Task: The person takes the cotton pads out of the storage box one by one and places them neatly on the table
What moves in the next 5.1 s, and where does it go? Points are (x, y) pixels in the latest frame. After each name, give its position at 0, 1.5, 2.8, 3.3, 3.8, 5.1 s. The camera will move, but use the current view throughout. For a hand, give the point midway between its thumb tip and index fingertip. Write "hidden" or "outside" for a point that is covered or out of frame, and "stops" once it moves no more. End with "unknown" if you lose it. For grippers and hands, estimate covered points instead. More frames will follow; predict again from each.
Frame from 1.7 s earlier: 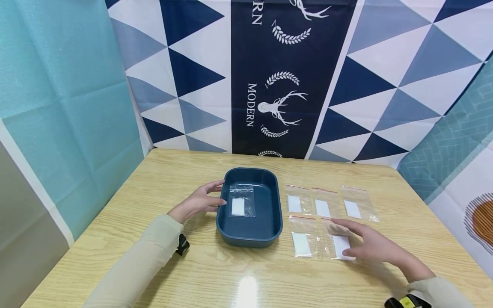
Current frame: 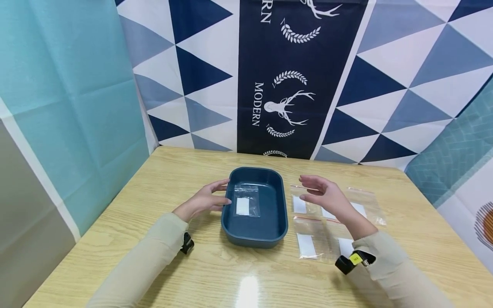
clear zip bag with white cotton pad: (246, 201) (246, 201) (246, 201) (244, 202) (243, 201) (251, 184)
right hand: (308, 186) (264, 160) (247, 193) (249, 205) (249, 203) (257, 186)

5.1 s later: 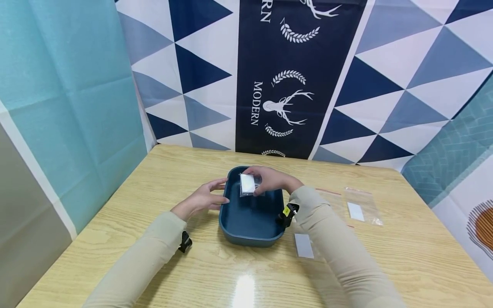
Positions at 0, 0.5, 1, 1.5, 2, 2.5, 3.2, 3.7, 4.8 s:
clear zip bag with white cotton pad: (249, 183) (254, 180) (261, 178) (269, 180) (285, 187) (304, 196) (336, 216) (362, 233) (374, 249)
right hand: (255, 184) (261, 180) (266, 179) (275, 180) (289, 187) (308, 194) (339, 216) (364, 233) (384, 251)

